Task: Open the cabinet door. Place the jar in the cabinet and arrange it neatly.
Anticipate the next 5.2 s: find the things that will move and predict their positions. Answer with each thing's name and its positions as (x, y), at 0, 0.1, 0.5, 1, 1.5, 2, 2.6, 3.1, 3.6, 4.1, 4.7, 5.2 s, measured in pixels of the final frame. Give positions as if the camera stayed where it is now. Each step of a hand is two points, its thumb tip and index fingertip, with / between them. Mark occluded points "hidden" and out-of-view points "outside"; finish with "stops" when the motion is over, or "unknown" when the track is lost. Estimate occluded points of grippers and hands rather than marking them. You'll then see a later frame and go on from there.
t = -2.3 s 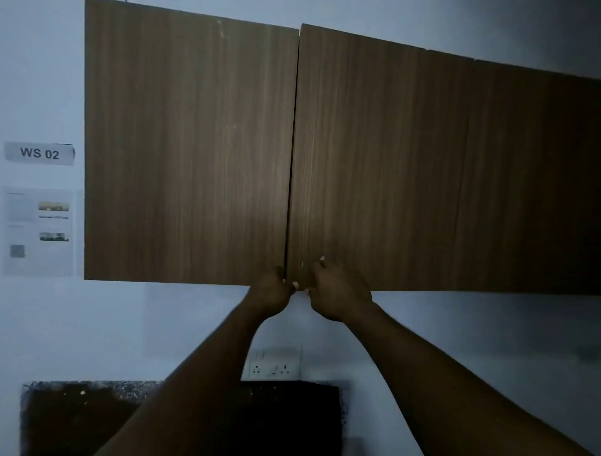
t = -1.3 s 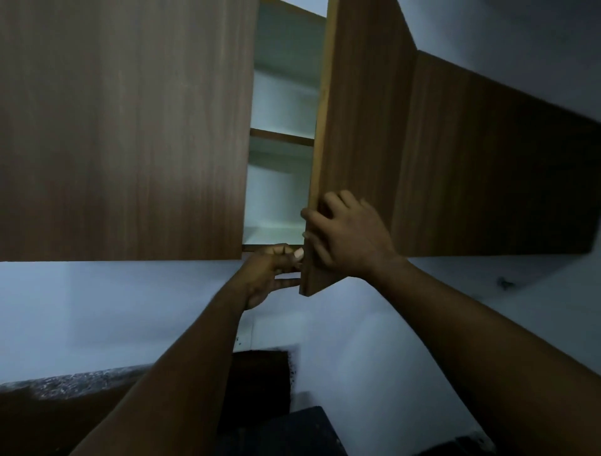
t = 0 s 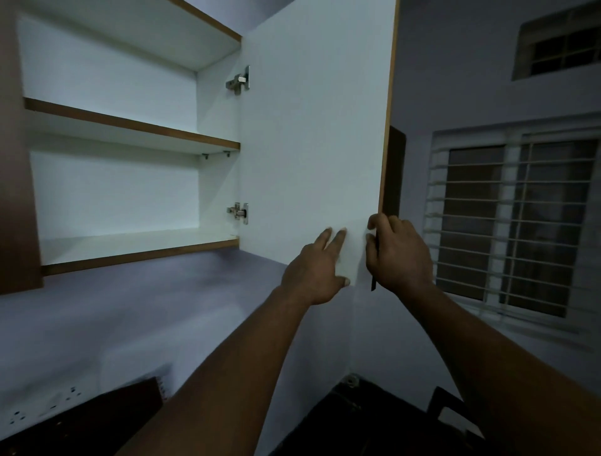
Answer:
wooden cabinet door: (315, 141) (318, 141) (323, 141) (297, 190) stops
wooden cabinet door: (15, 179) (15, 179) (15, 179) (15, 179) (15, 179) outside outside outside hidden hidden hidden hidden
left hand: (350, 280)/(341, 227) (351, 288)/(347, 234) (346, 288)/(347, 242) (292, 294)/(291, 256) (117, 278)/(119, 273) (68, 263)/(54, 230) (43, 278)/(20, 265) outside unknown
right hand: (370, 237)/(372, 224) (377, 243)/(380, 228) (380, 247)/(387, 244) (308, 241)/(314, 242) (191, 264)/(196, 270) (57, 296)/(68, 276) (24, 311)/(34, 318) outside unknown

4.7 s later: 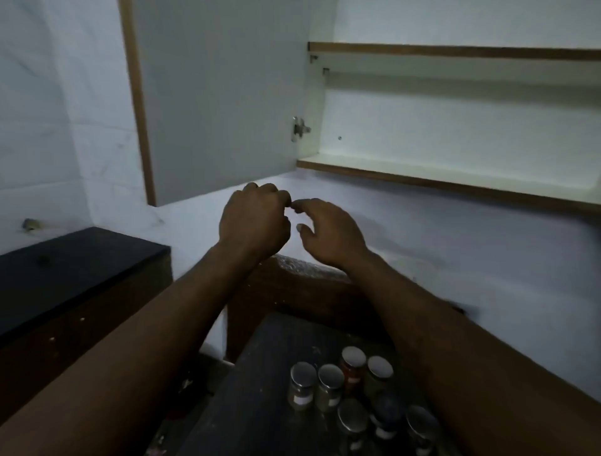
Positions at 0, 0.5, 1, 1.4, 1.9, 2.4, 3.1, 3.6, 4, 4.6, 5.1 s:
grey-lidded jar of yellow-brown powder: hidden outside outside outside outside (548, 385) outside outside outside hidden hidden
left hand: (282, 215)/(286, 200) (419, 327)/(415, 309) outside/(485, 431) outside outside (557, 397)/(532, 350) outside outside outside (475, 399)/(471, 386) outside/(467, 420)
right hand: (299, 225)/(293, 202) (438, 319)/(433, 304) outside/(519, 442) outside outside (562, 386)/(596, 375) outside outside outside (498, 423)/(495, 407) outside/(482, 445)

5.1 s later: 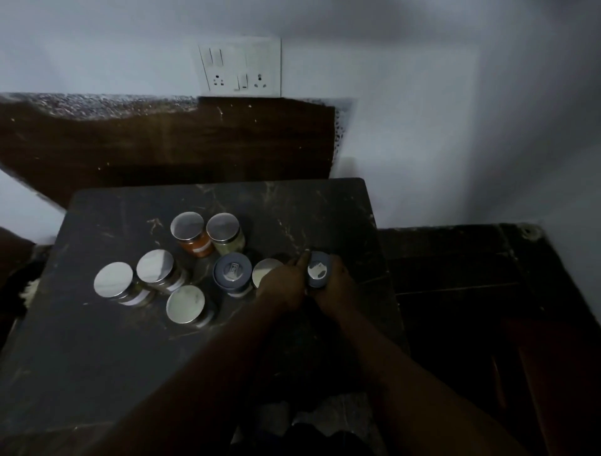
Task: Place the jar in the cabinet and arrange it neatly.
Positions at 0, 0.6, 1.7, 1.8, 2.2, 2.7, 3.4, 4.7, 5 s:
grey-lidded jar of yellow-brown powder: (318, 273) (359, 187) outside outside outside outside stops
steel-lidded jar of dark spice: (267, 274) (267, 274) (267, 274) (267, 274) (267, 274) (267, 274) (270, 279) outside hidden
left hand: (310, 288)/(307, 246) (344, 220)/(337, 165) outside outside outside outside (265, 298)/(262, 255) outside unknown
right hand: (300, 284)/(323, 259) (359, 203)/(389, 170) outside outside outside outside (271, 296)/(282, 261) outside unknown

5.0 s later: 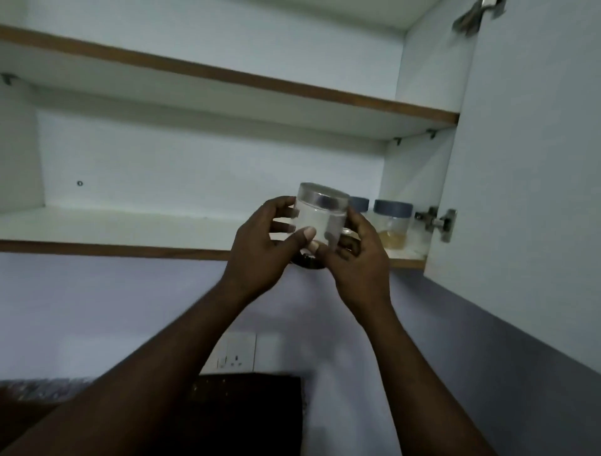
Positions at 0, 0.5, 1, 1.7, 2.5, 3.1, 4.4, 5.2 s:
steel-lidded jar of dark spice: (316, 224) (307, 209) (315, 206) (309, 204) stops
grey-lidded jar of dark spice: outside outside outside outside outside outside (261, 205) (279, 202)
left hand: (309, 228)/(295, 201) (304, 207)/(288, 197) (308, 213)/(292, 224) (233, 386)/(244, 360) outside outside (262, 208)/(243, 193) (261, 219)/(251, 203)
right hand: (312, 242)/(344, 207) (302, 221)/(324, 197) (313, 223)/(333, 206) (263, 370)/(252, 357) outside outside (259, 220)/(278, 195) (271, 222)/(283, 207)

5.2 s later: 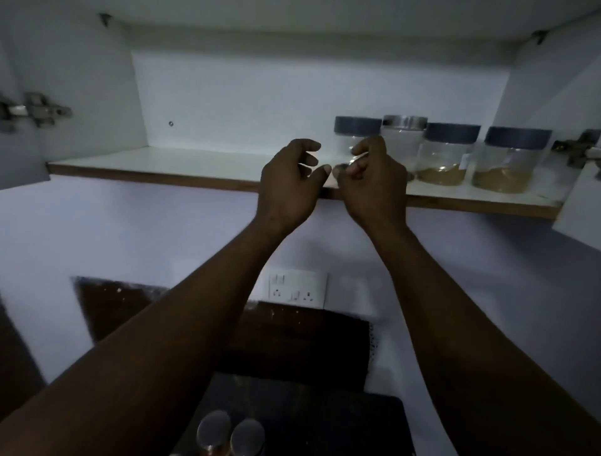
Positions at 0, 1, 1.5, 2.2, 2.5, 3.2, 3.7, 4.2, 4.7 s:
steel-lidded jar of dark spice: hidden outside outside (188, 287) (242, 151) (297, 147) (304, 145) stops
left hand: (327, 166)/(317, 148) outside outside (188, 303)/(184, 253) (242, 165)/(226, 118) (302, 157)/(282, 137) (268, 160)/(273, 158) (160, 439)/(173, 425) outside
right hand: (340, 170)/(354, 152) outside outside (184, 321)/(231, 264) (234, 181)/(273, 132) (301, 164)/(320, 140) (282, 166)/(282, 163) (166, 450)/(168, 432) outside

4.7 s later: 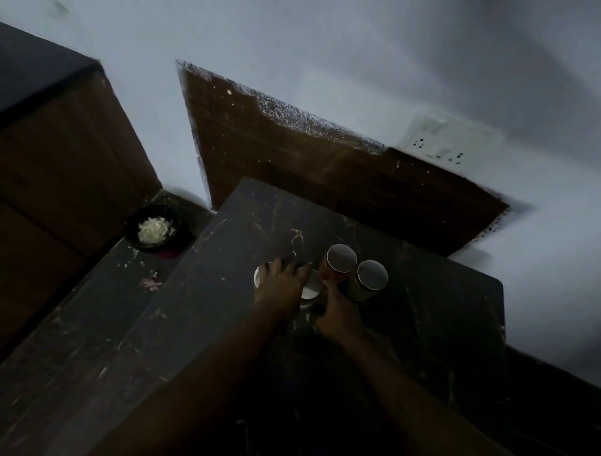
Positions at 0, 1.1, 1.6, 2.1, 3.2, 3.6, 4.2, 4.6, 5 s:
steel-lidded jar of brown spice: (309, 287) (416, 145) outside outside hidden hidden hidden outside outside
steel-lidded jar with white label: (260, 277) (260, 277) (260, 277) (260, 277) (260, 277) (270, 280) (294, 243) outside hidden
left hand: (299, 304)/(307, 262) (427, 151)/(407, 86) unknown
right hand: (304, 310)/(318, 283) (423, 169)/(486, 122) outside outside (306, 266)/(309, 259) (274, 298)/(285, 267) (290, 272)/(323, 225) (440, 82)/outside outside

